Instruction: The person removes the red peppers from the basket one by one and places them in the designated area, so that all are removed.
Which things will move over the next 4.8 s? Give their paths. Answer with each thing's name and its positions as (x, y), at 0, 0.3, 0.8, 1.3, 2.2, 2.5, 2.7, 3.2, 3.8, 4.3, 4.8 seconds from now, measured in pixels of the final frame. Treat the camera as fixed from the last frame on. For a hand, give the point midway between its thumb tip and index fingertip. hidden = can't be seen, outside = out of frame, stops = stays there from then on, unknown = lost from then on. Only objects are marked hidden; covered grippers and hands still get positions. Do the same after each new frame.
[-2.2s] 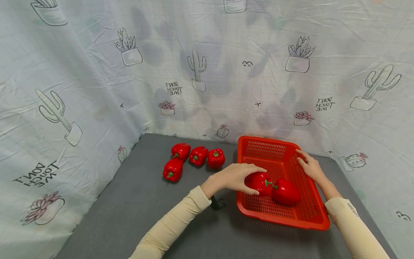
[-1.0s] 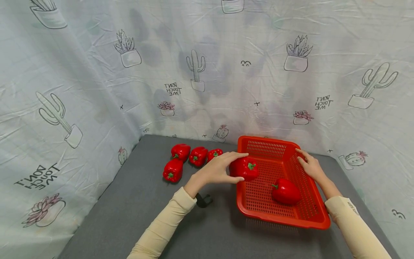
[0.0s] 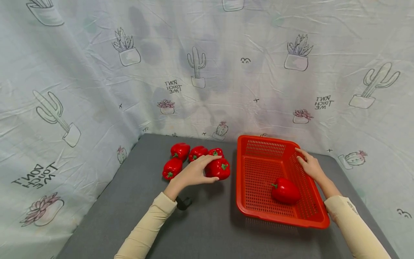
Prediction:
red bell pepper: (218, 168) (210, 169) (201, 170) (196, 171) (193, 170) stops
left hand: (217, 170) (210, 170) (201, 171) (196, 171) (194, 167) (194, 166) (194, 165) (196, 163) (205, 160) (214, 159) (225, 158)

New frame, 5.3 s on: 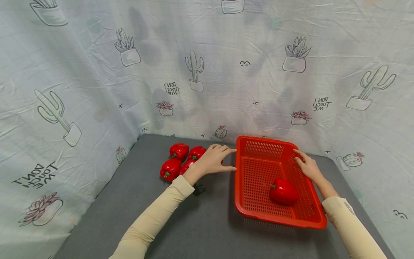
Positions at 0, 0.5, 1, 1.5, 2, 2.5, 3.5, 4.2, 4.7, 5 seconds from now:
left hand: (235, 161) (247, 158) (263, 160) (280, 167) (287, 176) (290, 183) (286, 193) stops

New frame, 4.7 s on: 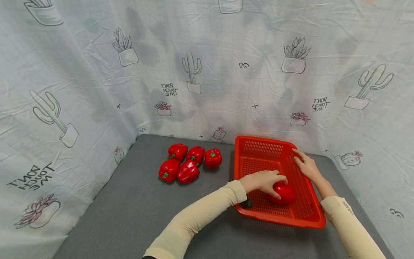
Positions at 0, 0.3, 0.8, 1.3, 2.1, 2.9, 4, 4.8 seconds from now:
red bell pepper: (282, 192) (285, 192) (290, 186) (286, 182) (274, 175) (261, 171) (239, 161) (223, 164)
left hand: (283, 194) (285, 192) (289, 187) (284, 184) (270, 176) (257, 172) (234, 162) (218, 166)

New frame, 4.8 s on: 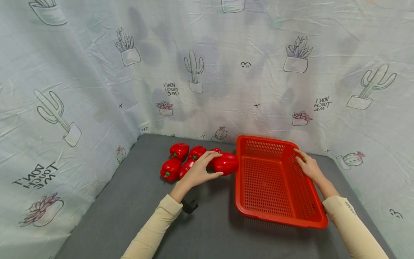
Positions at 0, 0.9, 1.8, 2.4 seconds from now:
red bell pepper: (226, 163) (218, 173) (212, 176) (212, 177)
left hand: (220, 165) (214, 174) (208, 177) (208, 177)

